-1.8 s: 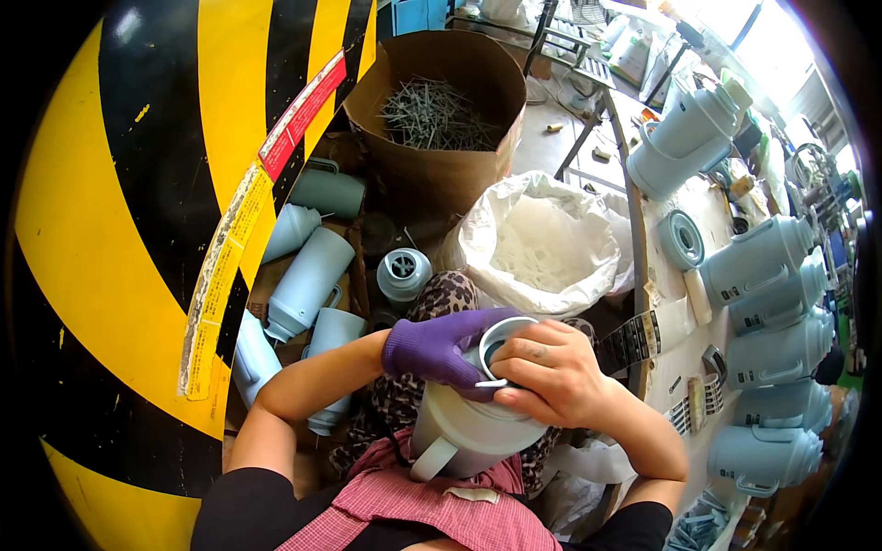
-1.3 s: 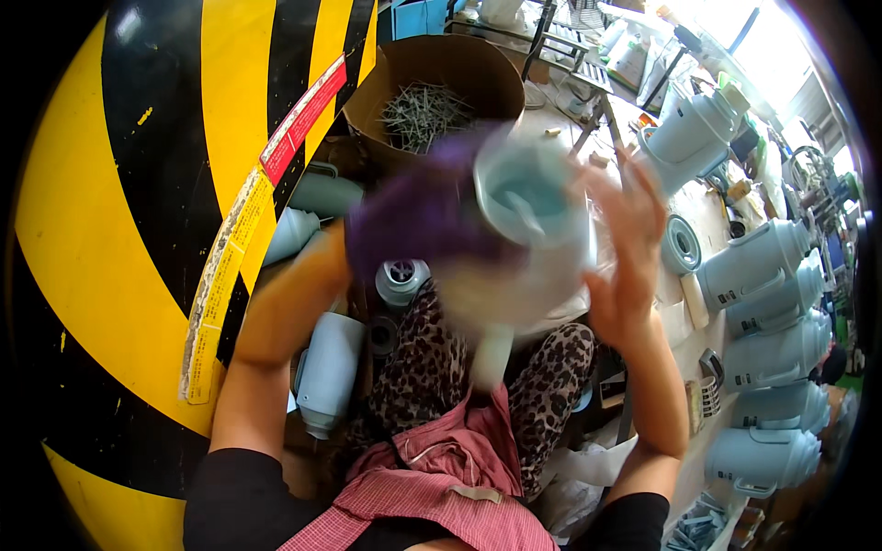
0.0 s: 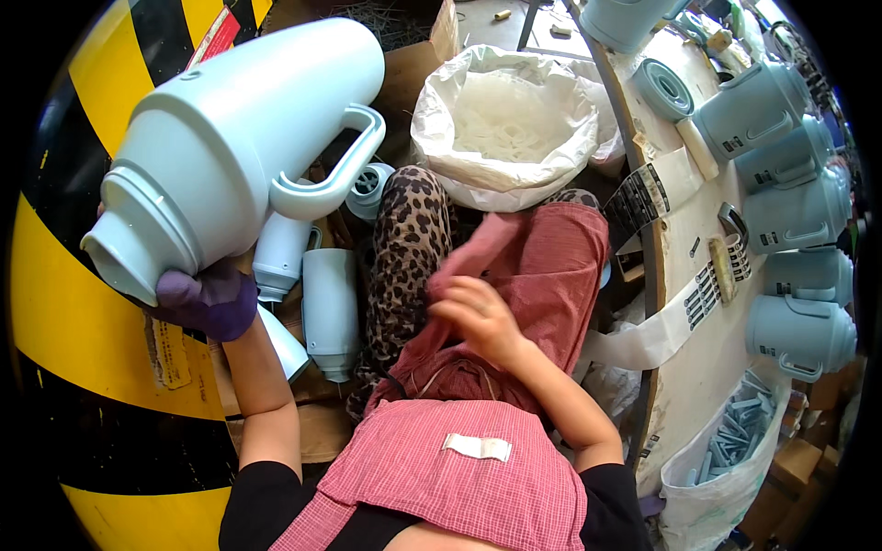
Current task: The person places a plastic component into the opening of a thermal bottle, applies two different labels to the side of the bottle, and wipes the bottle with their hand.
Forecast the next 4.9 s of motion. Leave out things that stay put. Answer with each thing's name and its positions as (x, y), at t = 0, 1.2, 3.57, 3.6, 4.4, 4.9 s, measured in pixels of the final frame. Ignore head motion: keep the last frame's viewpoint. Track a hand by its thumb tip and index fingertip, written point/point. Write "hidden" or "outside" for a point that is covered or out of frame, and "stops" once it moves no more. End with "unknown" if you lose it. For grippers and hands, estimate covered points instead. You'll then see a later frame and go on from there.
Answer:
light blue thermal bottle shell: (241, 152) (481, 269) (518, 294) (514, 288) (489, 256) (498, 262)
white plastic ring: hidden (524, 123) (518, 292) (512, 285) hidden hidden
left hand: (188, 276)/(130, 179) (400, 348)/(404, 184) (530, 339)/(499, 311) (528, 336)/(497, 309) (518, 130)/(511, 129) (421, 230)/(431, 220)
right hand: (457, 314)/(437, 303) (543, 113)/(543, 125) (550, 322)/(533, 314) (554, 313)/(534, 308) (655, 197)/(687, 184) (668, 206)/(672, 204)

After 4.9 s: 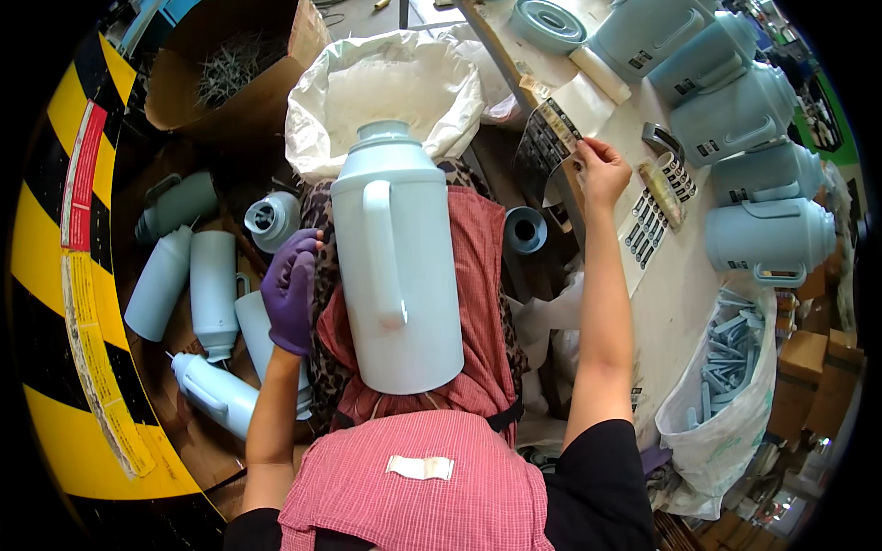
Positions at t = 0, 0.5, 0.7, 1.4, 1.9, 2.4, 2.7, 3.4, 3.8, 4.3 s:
light blue thermal bottle shell: (397, 262) (409, 263) (410, 266) (415, 264) (398, 258) (385, 276) (392, 259) (408, 268) stops
black and pink rectangular label: (571, 143) (482, 346) (463, 364) (430, 342) (399, 343) hidden hidden hidden hidden hidden
narrow black label: hidden hidden hidden hidden hidden (633, 225) (593, 263) (407, 220) (409, 211) (396, 216)
left hand: (307, 255)/(316, 242) (423, 380)/(400, 330) (421, 376)/(400, 332) (416, 364)/(428, 357) (352, 121)/(358, 99) (343, 165)/(358, 156) (396, 99)/(394, 96) (381, 218)/(374, 215) (388, 205)/(370, 205) (409, 205)/(382, 144)
right hand: (580, 142)/(584, 139) (482, 350)/(480, 317) (460, 362)/(456, 331) (442, 330)/(463, 270) (649, 224)/(654, 212) (636, 222)/(640, 217) (590, 275)/(597, 269) (424, 220)/(428, 219) (419, 208)/(428, 206) (480, 236)/(479, 211)

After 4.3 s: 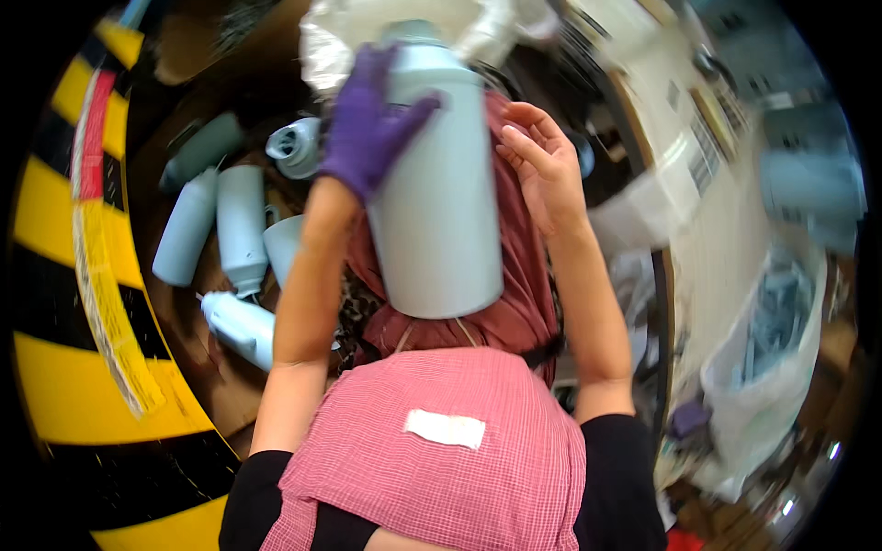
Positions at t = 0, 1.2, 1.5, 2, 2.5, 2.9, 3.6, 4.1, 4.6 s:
light blue thermal bottle shell: (433, 179) (352, 113) (373, 145) (439, 211) (447, 183) (439, 185) (365, 203) (359, 209) (347, 198)
narrow black label: (408, 106) (300, 252) (300, 252) (300, 252) (300, 252) (300, 252) hidden hidden hidden
round light blue base cap: hidden (518, 292) (591, 266) (628, 259) (668, 240) (568, 231) stops
light blue U-shaped carry handle: hidden hidden hidden hidden hidden hidden hidden (773, 288) (784, 318)
left hand: (428, 104)/(392, 46) (256, 166)/(239, 131) (264, 204)/(247, 185) (298, 204)/(284, 182) (248, 205)/(242, 167) (264, 190)/(280, 162) (171, 173)/(178, 76) (171, 219)/(208, 113) (147, 231)/(162, 121)
right hand: (509, 133)/(507, 110) (536, 325)/(548, 294) (585, 330)/(611, 280) (594, 359)/(631, 339) (760, 287)/(707, 94) (730, 238)/(702, 126) (766, 269)/(761, 271) (767, 299)/(774, 295) (775, 316)/(785, 318)

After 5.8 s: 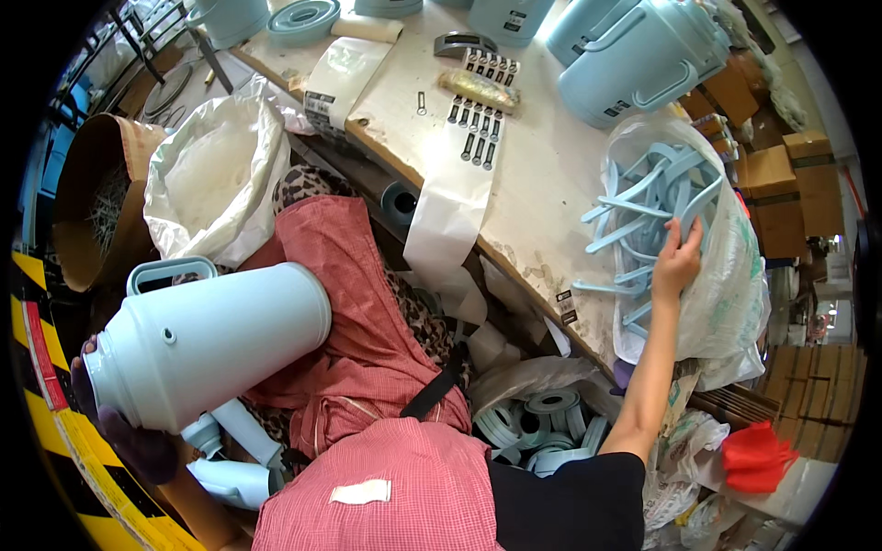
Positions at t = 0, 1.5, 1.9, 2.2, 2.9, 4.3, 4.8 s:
light blue thermal bottle shell: (207, 342) (294, 367) (322, 394) (285, 396) (295, 377) hidden (150, 482)
light blue U-shaped carry handle: (689, 204) (190, 232) (167, 251) (171, 260) (86, 204) hidden hidden
left hand: (112, 409)/(83, 361) (310, 525)/(202, 465) (207, 388)/(211, 345) (207, 390)/(208, 370) (109, 375)/(118, 327) (467, 223)/(467, 179) (325, 102)/(310, 103)
right hand: (672, 219)/(686, 212) (291, 236)/(277, 267) (313, 284)/(308, 278) (328, 279)/(317, 269) (261, 187)/(238, 168) (498, 110)/(491, 84) (394, 33)/(398, 22)

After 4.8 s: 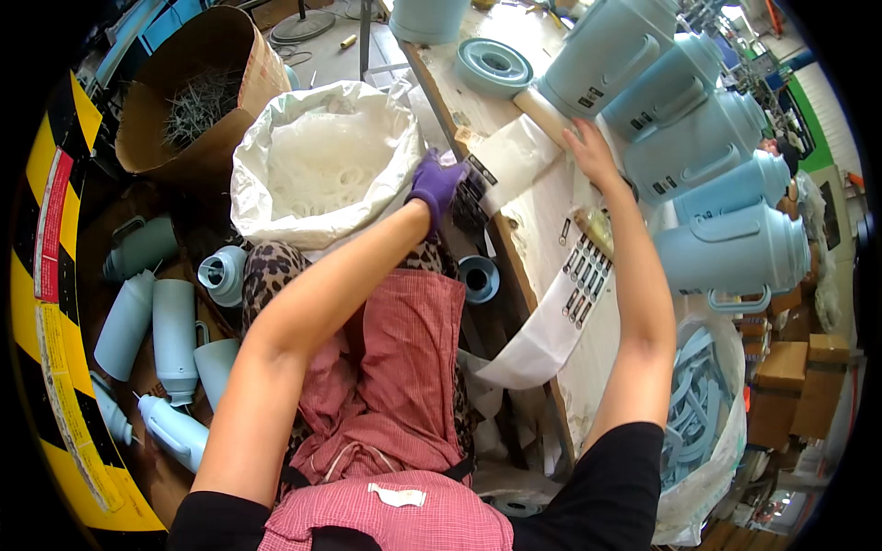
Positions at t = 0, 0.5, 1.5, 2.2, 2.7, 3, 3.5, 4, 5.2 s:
light blue thermal bottle shell: (216, 372) (216, 372) (216, 372) (275, 220) (348, 331) (381, 361) (386, 390) (158, 48) (370, 314)
light blue plastic sprue: hidden hidden hidden hidden (198, 409) (198, 409) (277, 516) (68, 130) hidden
strip of rectangular labels: (496, 165) (490, 192) (477, 216) stops
left hand: (479, 170)/(458, 155) (469, 203)/(468, 214) (223, 294)/(223, 290) (168, 437)/(112, 430) (237, 463)/(149, 329) (290, 484)/(210, 328) (313, 498)/(264, 389) unknown
right hand: (564, 138)/(570, 127) (534, 132)/(537, 103) (570, 124)/(571, 113) (285, 307)/(283, 295) (319, 460)/(319, 306) (329, 486)/(281, 328) (305, 498)/(323, 474) (274, 257)/(260, 234) (308, 328)/(290, 285)

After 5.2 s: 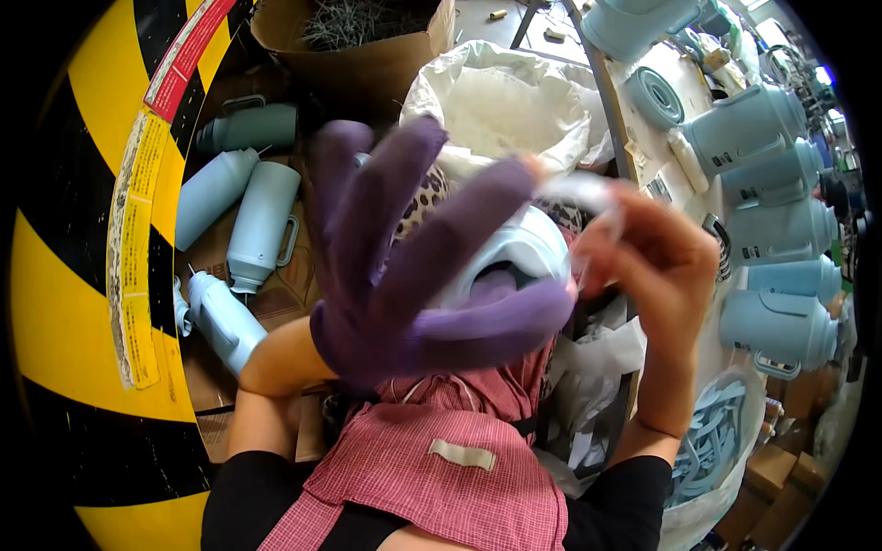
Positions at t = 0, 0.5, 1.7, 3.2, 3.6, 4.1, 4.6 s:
light blue thermal bottle shell: (510, 262) (496, 268) (435, 240) (478, 264) (484, 264) (464, 258) (442, 268)
white plastic ring: (579, 214) (514, 322) hidden hidden hidden hidden hidden
black and pink rectangular label: hidden hidden hidden (527, 364) (483, 365) (477, 360) (477, 360)
left hand: (518, 297)/(560, 235) (524, 339)/(471, 289) (485, 325)/(456, 283) (457, 398)/(463, 332) (458, 376)/(475, 358) (434, 349)/(444, 309) (471, 145)/(476, 143)
right hand: (586, 241)/(580, 201) (538, 290)/(531, 259) (622, 266)/(602, 241) (547, 350)/(557, 329) (499, 358)/(509, 343) (514, 389)/(536, 336) (666, 305)/(676, 296)

